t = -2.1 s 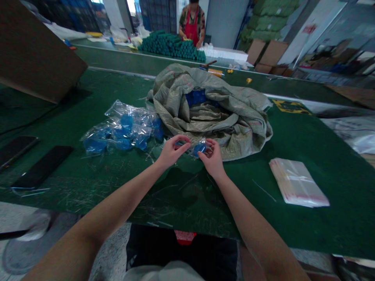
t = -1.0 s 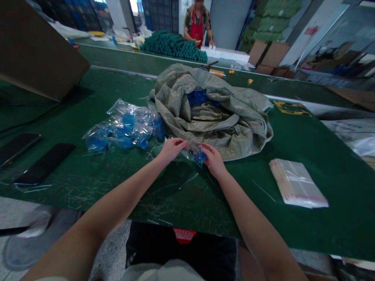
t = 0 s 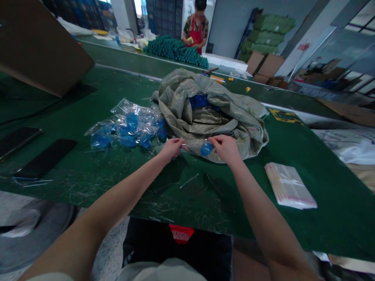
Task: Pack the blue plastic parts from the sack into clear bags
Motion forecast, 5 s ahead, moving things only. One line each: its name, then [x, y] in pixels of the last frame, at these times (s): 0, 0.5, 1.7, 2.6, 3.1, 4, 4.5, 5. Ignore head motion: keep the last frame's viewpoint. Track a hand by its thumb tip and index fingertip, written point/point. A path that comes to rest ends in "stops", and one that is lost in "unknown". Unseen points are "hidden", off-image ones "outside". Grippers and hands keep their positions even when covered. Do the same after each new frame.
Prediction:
clear bag with blue plastic part: [202, 148] [201, 157] [202, 164] [200, 170] stops
left hand: [185, 139]/[184, 144] [200, 168]/[196, 166] [199, 174]/[201, 171] [196, 182]/[198, 181] [193, 161]/[190, 165] [196, 162]/[192, 160] [192, 161]/[194, 160] [188, 165]/[194, 162]
right hand: [209, 138]/[208, 142] [209, 150]/[208, 156] [209, 163]/[213, 160] [208, 170]/[209, 169] [209, 165]/[207, 167] [209, 156]/[209, 155] [211, 159]/[211, 158] [214, 164]/[211, 165]

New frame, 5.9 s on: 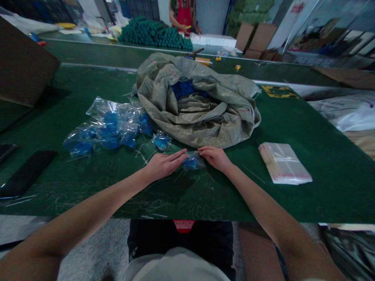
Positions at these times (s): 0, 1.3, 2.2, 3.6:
clear bag with blue plastic part: [192, 162] [111, 162] [90, 177] hidden
clear bag with blue plastic part: [161, 141] [158, 141] [108, 172] [110, 173]
left hand: [178, 163]/[188, 155] [98, 162]/[105, 167] [74, 184]/[77, 184] [108, 118]/[105, 119]
right hand: [203, 155]/[199, 157] [157, 143]/[164, 134] [115, 166]/[118, 170] [226, 149]/[223, 149]

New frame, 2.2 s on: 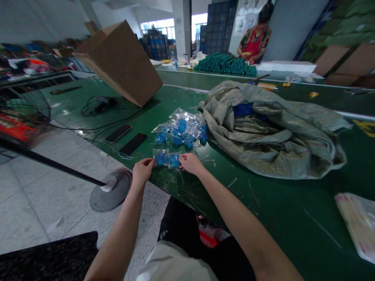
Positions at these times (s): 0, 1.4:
left hand: [154, 160]/[154, 161] [186, 124]/[184, 124]
right hand: [179, 157]/[179, 161] [284, 179]/[278, 177]

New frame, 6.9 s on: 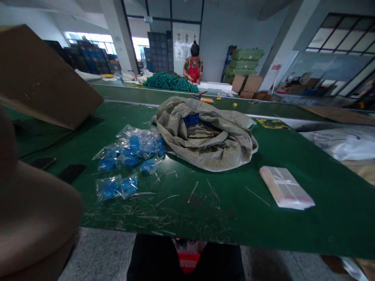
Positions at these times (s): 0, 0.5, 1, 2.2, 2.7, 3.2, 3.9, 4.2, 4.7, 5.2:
round blue plastic part: hidden hidden hidden [207, 151] [210, 158] stops

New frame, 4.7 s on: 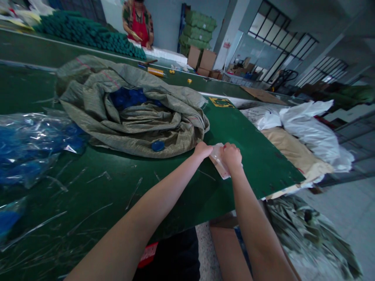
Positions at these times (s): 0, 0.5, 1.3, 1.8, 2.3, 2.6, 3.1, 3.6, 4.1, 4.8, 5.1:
small bunch of clear bags: [214, 152] [216, 153] [215, 152] [209, 140] [197, 143] [181, 189] [185, 177] stops
single clear bag: hidden hidden hidden hidden hidden hidden [189, 167] [148, 143] [145, 144] [138, 141] [132, 134]
left hand: [213, 148]/[211, 149] [210, 151]/[209, 154] [210, 145]/[209, 146] [199, 131]/[200, 131] [188, 129]/[187, 130] [188, 153]/[187, 160] [167, 133]/[170, 137] [127, 132]/[131, 132] [146, 147]/[143, 146] [131, 138]/[131, 137] [118, 133]/[114, 135]
right hand: [223, 147]/[225, 148] [225, 147]/[224, 148] [223, 148]/[220, 147] [225, 150]/[222, 148] [213, 157]/[214, 146] [206, 158]/[207, 150] [192, 170]/[191, 168] [161, 142]/[169, 138] [143, 143]/[153, 134] [144, 136]/[144, 136] [147, 137]/[137, 136]

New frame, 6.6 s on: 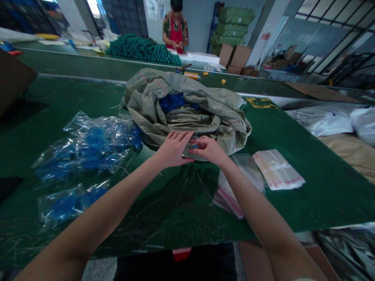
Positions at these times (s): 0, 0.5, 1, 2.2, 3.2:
round blue plastic part: [194, 146] [194, 146] [194, 146] [194, 146] [206, 137]
single clear bag: [190, 150] [194, 143] [196, 136] [201, 135] [196, 146]
left hand: [192, 158]/[193, 133] [199, 147]/[191, 136] [194, 138]/[192, 142] [198, 141]/[197, 149] [189, 140]/[187, 145]
right hand: [190, 152]/[190, 143] [201, 144]/[197, 139] [201, 140]/[196, 134] [208, 138]/[210, 127] [205, 137]/[208, 137]

